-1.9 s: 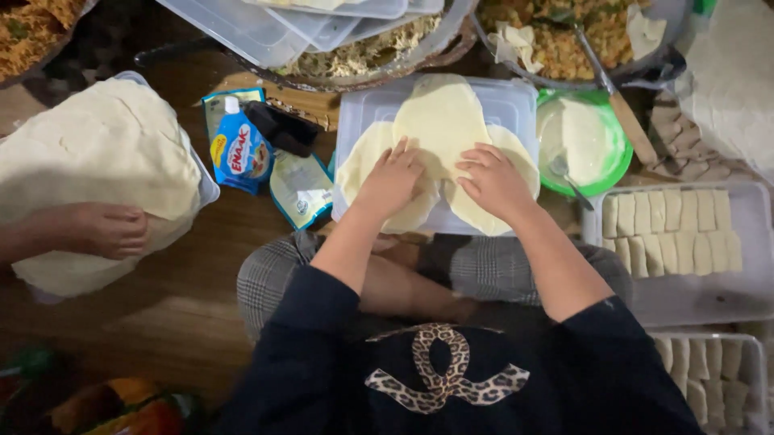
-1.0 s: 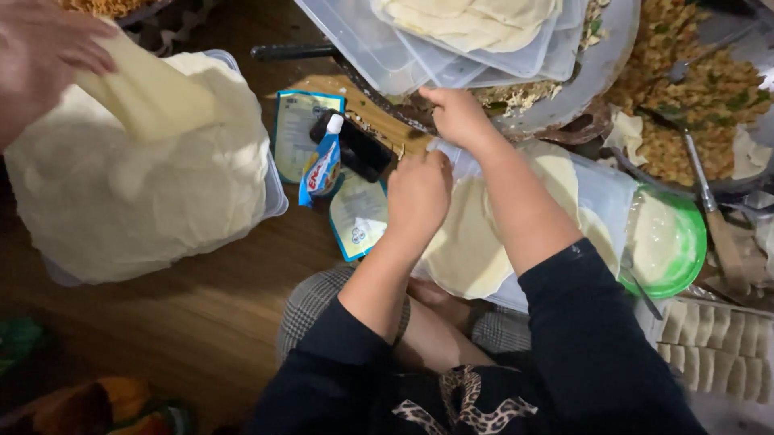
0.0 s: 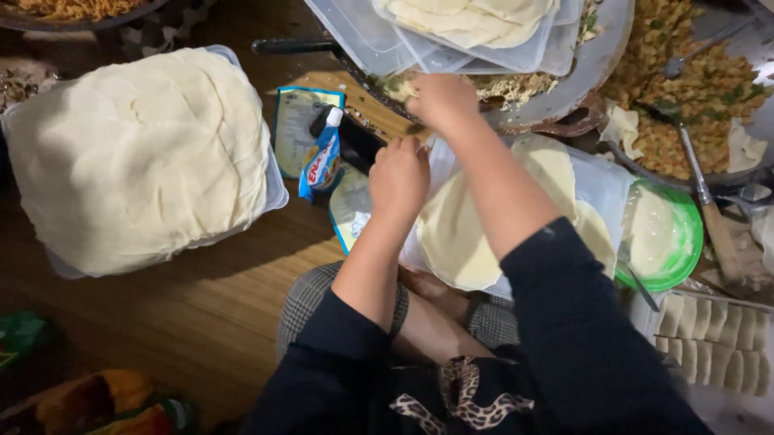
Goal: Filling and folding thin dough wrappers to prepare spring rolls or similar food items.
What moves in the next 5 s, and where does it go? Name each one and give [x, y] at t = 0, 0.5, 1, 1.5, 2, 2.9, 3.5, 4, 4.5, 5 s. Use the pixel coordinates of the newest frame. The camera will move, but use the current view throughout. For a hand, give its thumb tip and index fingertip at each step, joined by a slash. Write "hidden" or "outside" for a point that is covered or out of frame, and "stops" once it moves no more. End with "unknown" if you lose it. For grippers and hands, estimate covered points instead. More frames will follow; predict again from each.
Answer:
handful of shredded chicken filling: hidden [451, 102] [449, 102] [447, 100] [449, 98] [540, 174] [590, 256] [618, 254] [479, 236] [504, 225]
left hand: [423, 150]/[416, 154] [425, 153]/[426, 158] [428, 154]/[427, 156] [434, 156]/[424, 155] [435, 158]/[424, 157] [444, 161]/[433, 160] [458, 169]/[445, 169] [459, 178]/[445, 173] [466, 225]/[462, 211] [463, 239]/[457, 223]
right hand: [418, 104]/[414, 103] [454, 116]/[457, 99] [457, 113]/[457, 89] [451, 114]/[454, 81] [448, 113]/[454, 80] [537, 188]/[532, 169] [595, 264]/[592, 246] [622, 260]/[622, 243] [483, 243]/[474, 229] [513, 231]/[515, 210]

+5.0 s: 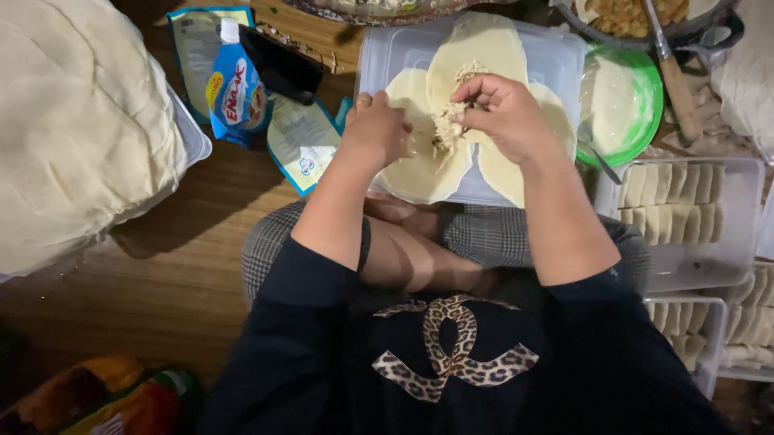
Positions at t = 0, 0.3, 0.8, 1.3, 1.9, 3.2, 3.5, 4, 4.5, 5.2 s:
handful of shredded chicken filling: [452, 121] [443, 133] [443, 133] [429, 148] [425, 147] stops
left hand: [414, 148]/[405, 131] [389, 126]/[383, 114] [399, 144]/[381, 129] [412, 129]/[406, 126] [415, 103]/[403, 95] [408, 101]/[396, 87] [413, 89]/[412, 83] [465, 93]/[465, 87] [509, 144]/[512, 130] [494, 143]/[507, 126]
right hand: [456, 122]/[454, 97] [465, 13]/outside [446, 105]/[446, 96] [452, 127]/[443, 122] [472, 96]/[484, 69] outside outside [502, 96]/[492, 77] [565, 146]/[563, 131] [559, 161]/[557, 142]

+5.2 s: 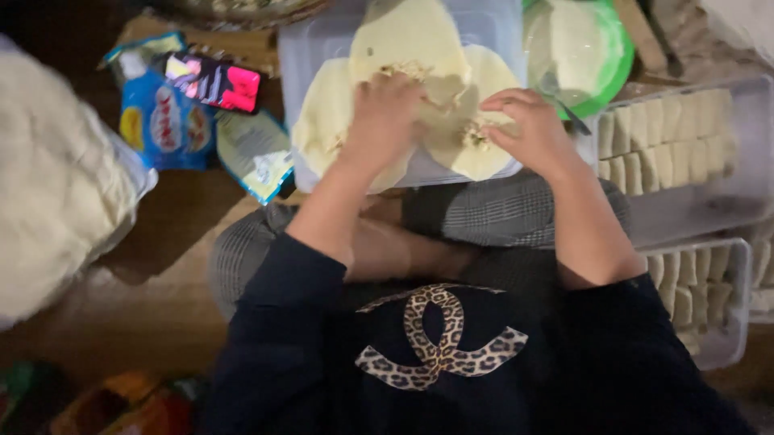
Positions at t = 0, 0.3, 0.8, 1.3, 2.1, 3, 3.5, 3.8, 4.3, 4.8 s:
handful of shredded chicken filling: [355, 140] [353, 140] [372, 139] [374, 140] [355, 145] stops
left hand: [414, 123]/[425, 103] [331, 154]/[318, 137] [369, 152]/[355, 138] [352, 146]/[346, 135] [309, 149]/[323, 151] [365, 75]/[362, 73] [357, 78]/[354, 76] [347, 71]/[343, 69] [402, 81]/[400, 87] [474, 131]/[466, 130]
right hand: [485, 129]/[481, 109] [372, 155]/[369, 132] [377, 146]/[375, 137] [374, 129]/[369, 117] [370, 154]/[368, 144] [380, 75]/[383, 69] [382, 94]/[378, 68] [429, 55]/[424, 45] [475, 153]/[473, 122] [503, 135]/[505, 125]

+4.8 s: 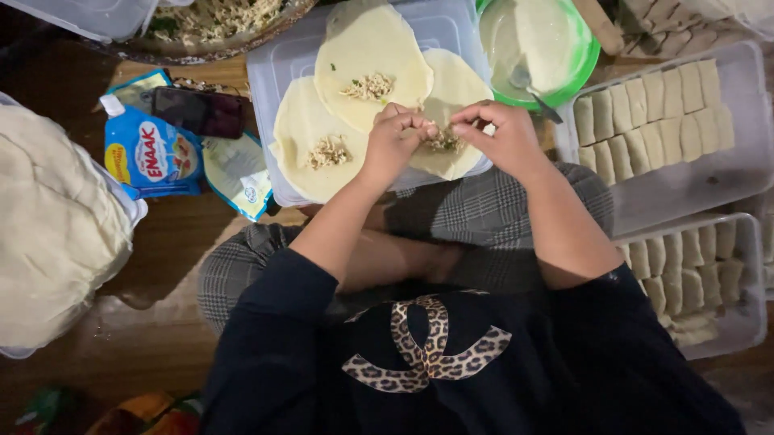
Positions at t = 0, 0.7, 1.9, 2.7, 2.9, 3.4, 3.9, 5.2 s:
small metal spoon: [537, 97] [537, 97] [537, 97] [537, 97] [537, 97] [532, 85] [512, 66] [453, 53]
left hand: [435, 130]/[427, 131] [436, 129]/[430, 133] [324, 88]/[347, 76] [342, 94]/[343, 102] [342, 87]/[339, 89] [265, 126]/[257, 120] [260, 101]/[254, 95] [253, 103]/[246, 97]
right hand: [454, 131]/[455, 121] [439, 140]/[439, 128] [455, 124]/[441, 130] [458, 109]/[455, 105] [471, 128]/[458, 129] [538, 93]/[564, 83] [536, 65]/[534, 69] [485, 82]/[479, 67]

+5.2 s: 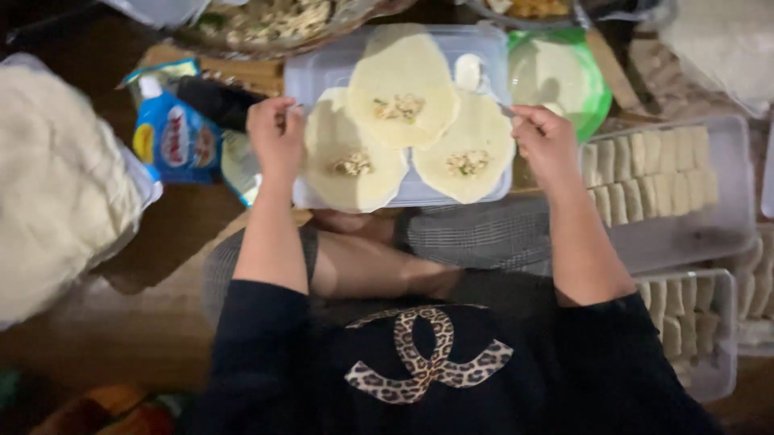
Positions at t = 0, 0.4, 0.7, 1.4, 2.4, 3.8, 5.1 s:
small metal spoon: [486, 92] [510, 76] [553, 109] [543, 124] [519, 163] [533, 129] [351, 177]
left hand: [295, 109]/[290, 103] [303, 116]/[299, 109] [312, 124]/[325, 124] [321, 129]/[325, 121] [304, 131]/[311, 123] [287, 124]/[295, 116] [289, 125]/[291, 123]
right hand: [519, 123]/[514, 109] [540, 112]/[530, 97] [574, 130]/[566, 119] [556, 138]/[550, 135] [544, 188]/[536, 178] [558, 146]/[553, 138] [402, 189]/[394, 174]

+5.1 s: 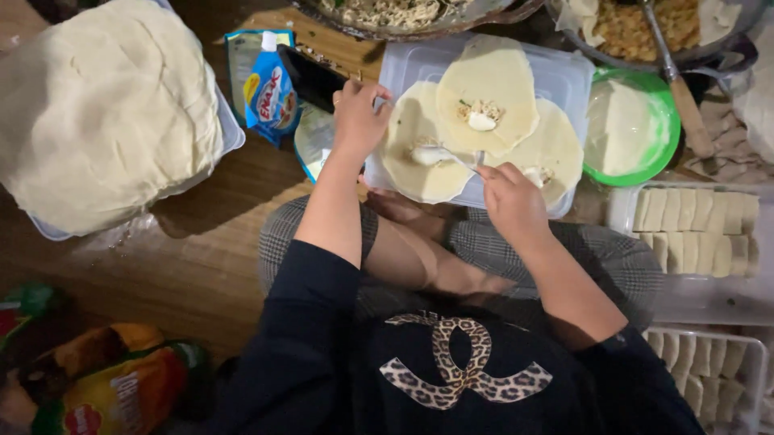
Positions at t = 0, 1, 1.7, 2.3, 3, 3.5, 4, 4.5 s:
small metal spoon: [450, 156] [618, 168] stops
left hand: [386, 102]/[387, 102] [395, 120]/[394, 123] [402, 141]/[407, 134] [402, 134]/[412, 141] [386, 115]/[396, 118] [385, 106]/[398, 110] [385, 105]/[399, 103] [391, 111]/[401, 106]
right hand: [485, 181]/[479, 166] [629, 175]/[633, 185] [454, 142]/[442, 134] [445, 154]/[448, 151] [435, 153]/[435, 149] [537, 85]/[533, 89] [542, 96]/[523, 91] [577, 149]/[565, 140]

